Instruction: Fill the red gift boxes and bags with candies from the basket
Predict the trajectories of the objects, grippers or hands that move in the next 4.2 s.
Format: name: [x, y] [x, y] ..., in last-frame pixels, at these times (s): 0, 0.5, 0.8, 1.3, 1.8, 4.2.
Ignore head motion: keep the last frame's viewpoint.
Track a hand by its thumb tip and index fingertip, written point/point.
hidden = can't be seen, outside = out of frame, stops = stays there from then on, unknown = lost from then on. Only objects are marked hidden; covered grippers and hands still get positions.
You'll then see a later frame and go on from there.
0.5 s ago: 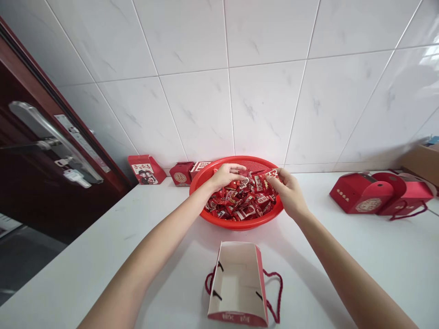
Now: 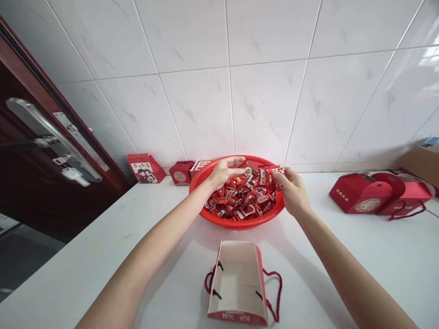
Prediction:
red gift box with red cord handles: [239, 283] [239, 283] [239, 283] [239, 283] [239, 283] [245, 321]
handful of red wrapped candies: [276, 174] [276, 173] [276, 173] [273, 174] [270, 175] [239, 284]
left hand: [246, 172]/[245, 160] [252, 176]/[249, 169] [253, 181]/[250, 171] [257, 175]/[255, 177] [258, 174]/[255, 178] unknown
right hand: [271, 170]/[272, 172] [272, 168]/[273, 170] [271, 169]/[272, 171] [268, 171]/[269, 171] [265, 173]/[264, 173] [244, 290]/[235, 300]

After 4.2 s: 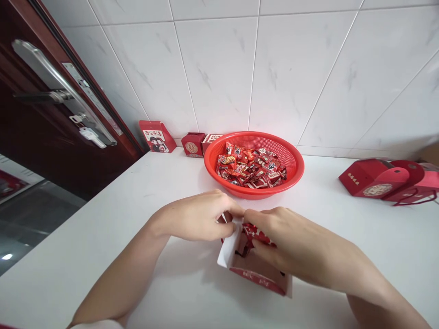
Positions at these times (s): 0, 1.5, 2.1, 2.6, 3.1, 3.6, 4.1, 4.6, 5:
red gift box with red cord handles: [255, 262] [261, 243] [258, 242] [252, 241] [255, 232] [257, 231] [257, 232] [255, 234] [253, 229]
handful of red wrapped candies: [254, 235] [256, 233] [253, 233] [259, 227] [259, 227] [259, 227] hidden hidden hidden
right hand: [260, 239]/[251, 245] [266, 219]/[256, 230] [258, 219]/[247, 230] [273, 225]/[257, 227] [274, 209]/[270, 216] [274, 220]/[255, 209] [266, 221]/[262, 215] [268, 221]/[269, 219] [264, 220]/[267, 211]

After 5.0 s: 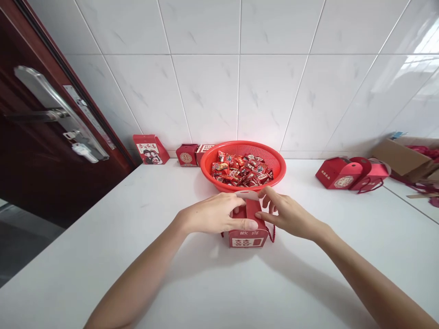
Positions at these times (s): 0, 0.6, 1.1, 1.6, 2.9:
red gift box with red cord handles: [248, 226] [246, 225] [249, 220] [257, 217] [321, 177]
left hand: [260, 225]/[248, 223] [241, 222]/[241, 204] [247, 220]/[242, 209] [255, 219]/[249, 206] [262, 236]/[267, 231]
right hand: [257, 212]/[259, 205] [261, 215]/[252, 205] [254, 227]/[254, 199] [265, 229]/[258, 202] [285, 188]/[282, 179]

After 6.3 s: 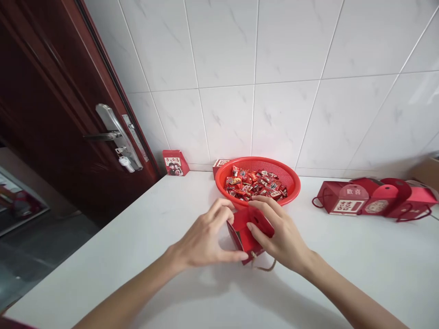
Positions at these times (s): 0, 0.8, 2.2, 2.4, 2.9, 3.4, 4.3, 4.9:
red gift box with tan rope handles: [248, 233] [259, 232] [254, 245] [256, 245] [257, 254] [256, 246] [258, 242] [254, 241]
left hand: [244, 253]/[228, 228] [270, 255]/[263, 269] [255, 281]/[251, 219] [260, 284]/[250, 224] [262, 290]/[247, 222] [261, 268]/[245, 216] [257, 229]/[256, 222] [264, 174]/[268, 172]
right hand: [254, 221]/[248, 208] [275, 223]/[266, 231] [275, 237]/[276, 242] [283, 243]/[286, 246] [285, 246]/[266, 232] [281, 237]/[261, 226] [279, 221]/[269, 219] [281, 241]/[277, 243]

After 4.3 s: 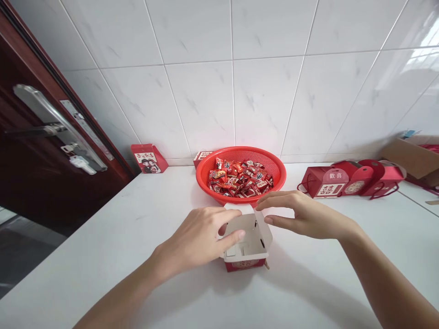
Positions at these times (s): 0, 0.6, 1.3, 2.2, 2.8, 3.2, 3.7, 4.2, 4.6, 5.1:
bunch of red candy packets: hidden hidden hidden hidden hidden [260, 155] [256, 147] [257, 155] [272, 152] [278, 151]
left hand: [242, 229]/[242, 220] [249, 165]/[253, 163] [251, 167]/[245, 169] [250, 164]/[250, 160] [263, 180]/[262, 171] [266, 165]/[258, 165] [267, 151]/[257, 157] [264, 154]/[259, 163] [266, 175]/[264, 183] [264, 178]/[257, 174]
right hand: [265, 218]/[255, 216] [269, 234]/[265, 236] [252, 222]/[253, 224] [253, 222]/[253, 223] [252, 221]/[254, 223] [265, 214]/[262, 215] [251, 160]/[254, 156] [259, 157]/[259, 161] [273, 150]/[273, 155] [274, 148]/[274, 151]

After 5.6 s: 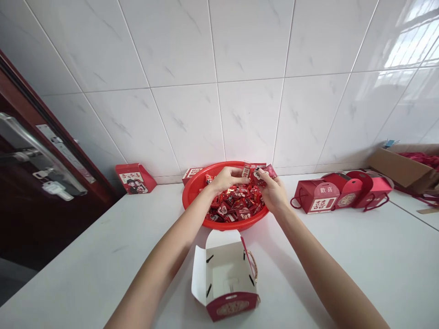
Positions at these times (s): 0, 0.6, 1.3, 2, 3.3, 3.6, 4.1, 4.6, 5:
bunch of red candy packets: [261, 173] [257, 171] [255, 179] [252, 183] [258, 177] stops
left hand: [255, 183]/[252, 177] [250, 170]/[246, 173] [244, 172]/[232, 179] [249, 176]/[238, 182] [244, 198]/[230, 195] [241, 193]/[233, 193] [236, 208]/[230, 205] [234, 209]/[237, 209] [238, 209]/[237, 209]
right hand: [258, 169]/[257, 171] [260, 168]/[260, 170] [266, 170]/[261, 169] [244, 187]/[247, 176] [249, 180]/[254, 174] stops

